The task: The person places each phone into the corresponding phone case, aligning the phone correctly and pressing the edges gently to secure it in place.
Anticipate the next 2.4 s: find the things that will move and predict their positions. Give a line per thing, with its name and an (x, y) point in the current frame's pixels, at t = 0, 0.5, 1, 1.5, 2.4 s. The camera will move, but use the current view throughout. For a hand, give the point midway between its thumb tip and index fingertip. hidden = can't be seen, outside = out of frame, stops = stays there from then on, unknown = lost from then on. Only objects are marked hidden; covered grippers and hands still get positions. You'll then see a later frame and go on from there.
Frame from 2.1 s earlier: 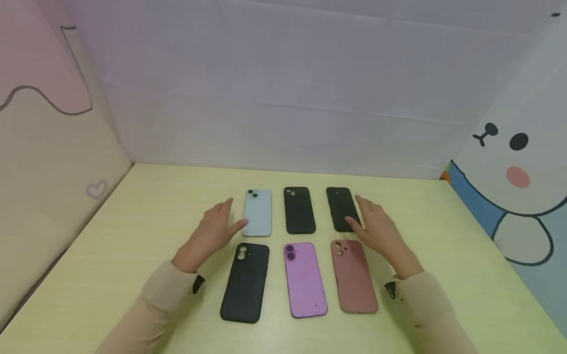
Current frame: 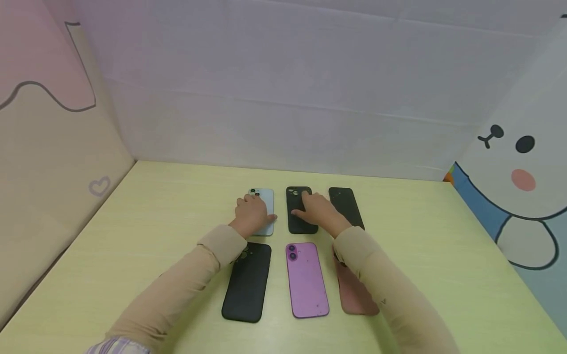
left hand: (263, 211) (266, 214) (265, 212) (263, 211) (252, 205)
right hand: (297, 204) (294, 207) (295, 204) (301, 200) (311, 197)

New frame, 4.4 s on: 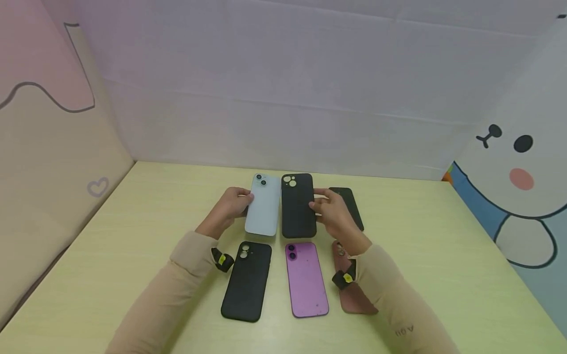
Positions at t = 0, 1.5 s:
black phone case: (299, 206) (289, 214)
left hand: (252, 195) (261, 202)
right hand: (311, 197) (301, 206)

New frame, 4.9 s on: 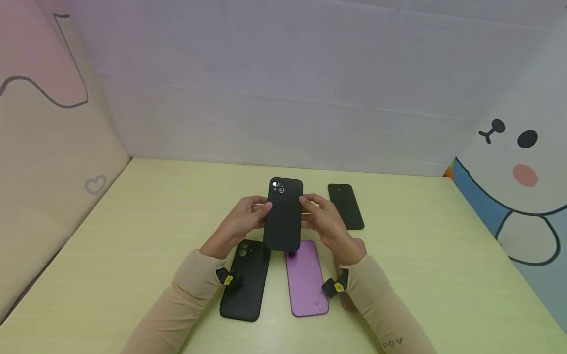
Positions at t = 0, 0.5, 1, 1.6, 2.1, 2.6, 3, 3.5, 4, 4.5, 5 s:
light blue phone: (283, 214) (286, 221) (287, 222) (288, 223) (285, 224) (290, 213) (296, 200) (292, 198) (291, 202) stops
black phone case: (283, 214) (286, 221) (287, 222) (288, 223) (285, 224) (290, 213) (296, 200) (292, 198) (291, 202) stops
left hand: (272, 203) (275, 206) (277, 208) (279, 208) (278, 208) (275, 208) (268, 200) (262, 190) (261, 192) stops
right hand: (298, 199) (304, 196) (307, 198) (308, 197) (310, 200) (317, 193) (327, 187) (324, 187) (319, 187) stops

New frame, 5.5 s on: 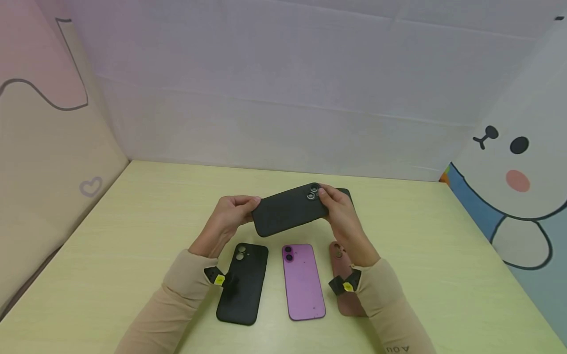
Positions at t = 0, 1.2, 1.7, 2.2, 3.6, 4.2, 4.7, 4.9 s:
right hand: (317, 186) (320, 190) (318, 192) (320, 192) (324, 190) (322, 191) (314, 195) (306, 199)

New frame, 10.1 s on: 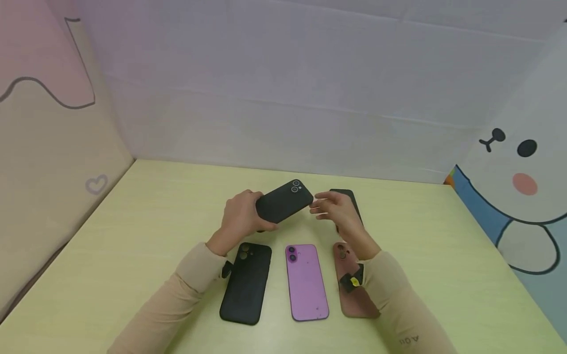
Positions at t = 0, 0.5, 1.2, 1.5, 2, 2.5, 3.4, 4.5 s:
light blue phone: (281, 204) (270, 204) (260, 206) (259, 207) stops
black phone case: (281, 204) (270, 204) (260, 206) (259, 207) stops
black phone: (351, 202) (351, 202) (351, 202) (351, 202) (351, 202) (344, 211) stops
left hand: (269, 213) (260, 215) (250, 214) (249, 216) (249, 217) (250, 221) (250, 222) (255, 246)
right hand: (315, 199) (331, 199) (345, 201) (347, 202) (346, 206) (342, 210) stops

